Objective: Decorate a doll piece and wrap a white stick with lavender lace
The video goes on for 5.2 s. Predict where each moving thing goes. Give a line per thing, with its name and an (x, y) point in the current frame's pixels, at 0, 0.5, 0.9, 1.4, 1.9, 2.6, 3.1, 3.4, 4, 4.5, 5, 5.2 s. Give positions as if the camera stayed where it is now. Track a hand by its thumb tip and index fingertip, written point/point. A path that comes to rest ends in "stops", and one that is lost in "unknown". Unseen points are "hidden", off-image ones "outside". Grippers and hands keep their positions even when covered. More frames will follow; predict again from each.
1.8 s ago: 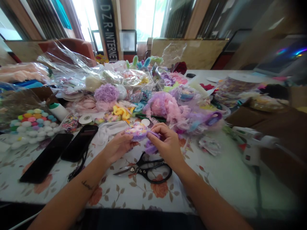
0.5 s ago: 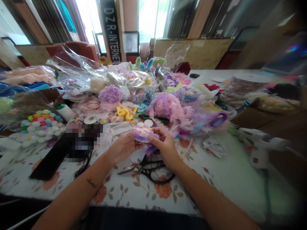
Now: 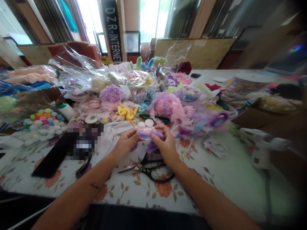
left hand: (142, 132)/(146, 130) (147, 140)/(147, 132) (146, 140)/(146, 132) (141, 136)/(142, 132) (142, 134)/(144, 132) (145, 141)/(145, 131) (143, 138)/(146, 132) (141, 136)/(144, 132) (146, 140)/(146, 132) (143, 140)/(146, 133) (146, 139)/(147, 132) (148, 143)/(147, 132)
right hand: (150, 133)/(155, 129) (146, 137)/(152, 131) (145, 139)/(152, 132) (147, 136)/(151, 132) (150, 134)/(154, 133) (144, 141)/(149, 132) (147, 138)/(151, 132) (149, 136)/(153, 132) (147, 140)/(151, 134) (149, 140)/(153, 135) (149, 139)/(152, 133) (147, 141)/(151, 134)

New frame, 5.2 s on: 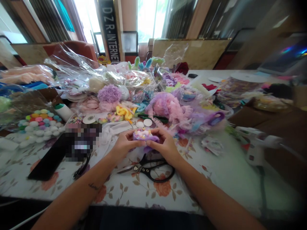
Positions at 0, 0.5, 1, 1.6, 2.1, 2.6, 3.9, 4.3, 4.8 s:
doll face piece with purple trim: (142, 135) (143, 136) (144, 137) (146, 139) (144, 139) (144, 140) (142, 137) (136, 129) (140, 133)
fluffy purple yarn strip: (150, 148) (151, 147) (150, 147) (154, 146) (154, 146) (154, 145) (152, 141) (150, 146) (155, 138)
left hand: (146, 143)/(146, 132) (145, 144)/(144, 131) (140, 143)/(143, 132) (143, 145)/(145, 133) (149, 150)/(146, 130) (143, 150)/(145, 132) (147, 147)/(143, 128) (142, 138)/(134, 123) (141, 142)/(139, 128)
right hand: (146, 141)/(149, 134) (147, 143)/(151, 134) (148, 144)/(151, 135) (152, 146)/(154, 137) (147, 148)/(151, 136) (147, 148)/(152, 137) (148, 142)/(148, 132) (148, 144)/(145, 138) (141, 157)/(134, 151)

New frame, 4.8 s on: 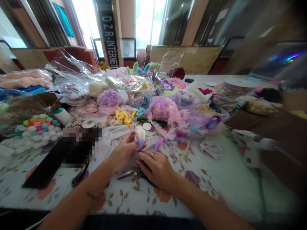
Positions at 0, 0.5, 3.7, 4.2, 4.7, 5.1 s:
doll face piece with purple trim: (140, 137) (137, 134) (131, 129) stops
black-handled scissors: (143, 174) (148, 175) hidden hidden hidden (154, 161)
left hand: (141, 146)/(139, 132) (137, 134)/(136, 129) (128, 134)/(129, 123) (129, 134)/(129, 124) (130, 136)/(130, 124) (130, 138)/(130, 125)
right hand: (141, 161)/(134, 155) (144, 160)/(141, 151) unknown

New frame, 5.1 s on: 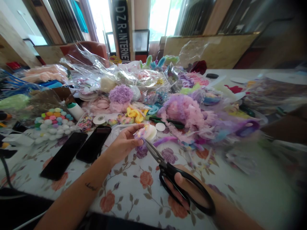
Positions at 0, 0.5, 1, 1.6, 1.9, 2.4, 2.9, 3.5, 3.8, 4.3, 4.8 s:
doll face piece with purple trim: (146, 134) (146, 134) (146, 134) (146, 133) (147, 134) (146, 135) (147, 136) (148, 138) (138, 125) (144, 136) (131, 127)
fluffy purple yarn strip: (165, 140) (165, 140) (165, 140) (165, 140) (165, 140) (165, 140) (165, 140) (165, 140) (156, 143) (158, 145) (150, 149)
black-handled scissors: (171, 172) (170, 173) (171, 173) (170, 172) (171, 172) (171, 173) (170, 173) (182, 164) (165, 171) (157, 176) (157, 176)
left hand: (143, 141)/(143, 126) (143, 142)/(144, 126) (144, 142)/(144, 126) (144, 142)/(144, 126) (144, 144)/(145, 127) (144, 143)/(145, 127) (145, 146)/(147, 129) (145, 144)/(146, 130) (136, 129)/(133, 125) (151, 142)/(150, 129) (123, 123)/(131, 118)
right hand: (176, 173)/(180, 198) (175, 176)/(183, 200) (177, 175)/(179, 198) (176, 173)/(180, 198) (177, 172)/(180, 198) (179, 172)/(175, 195) (175, 172)/(181, 199) (192, 170)/(184, 187) (171, 177)/(172, 172) (156, 174)/(151, 158) (162, 153)/(156, 149)

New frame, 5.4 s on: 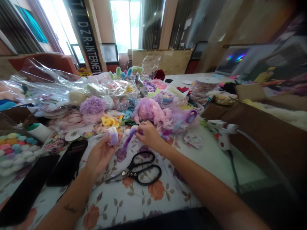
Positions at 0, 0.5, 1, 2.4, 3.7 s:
doll face piece with purple trim: (113, 136) (117, 141) (125, 143) (129, 145) (128, 142)
fluffy purple yarn strip: (130, 138) (139, 138) (143, 131) stops
left hand: (109, 136)/(112, 130) (121, 141)/(117, 138) (128, 146)/(123, 133) (124, 143)/(125, 135) (127, 146)/(123, 134)
right hand: (137, 134)/(138, 135) (140, 144)/(138, 140) (145, 134)/(144, 131) (135, 141)/(134, 142) (133, 146)/(133, 135)

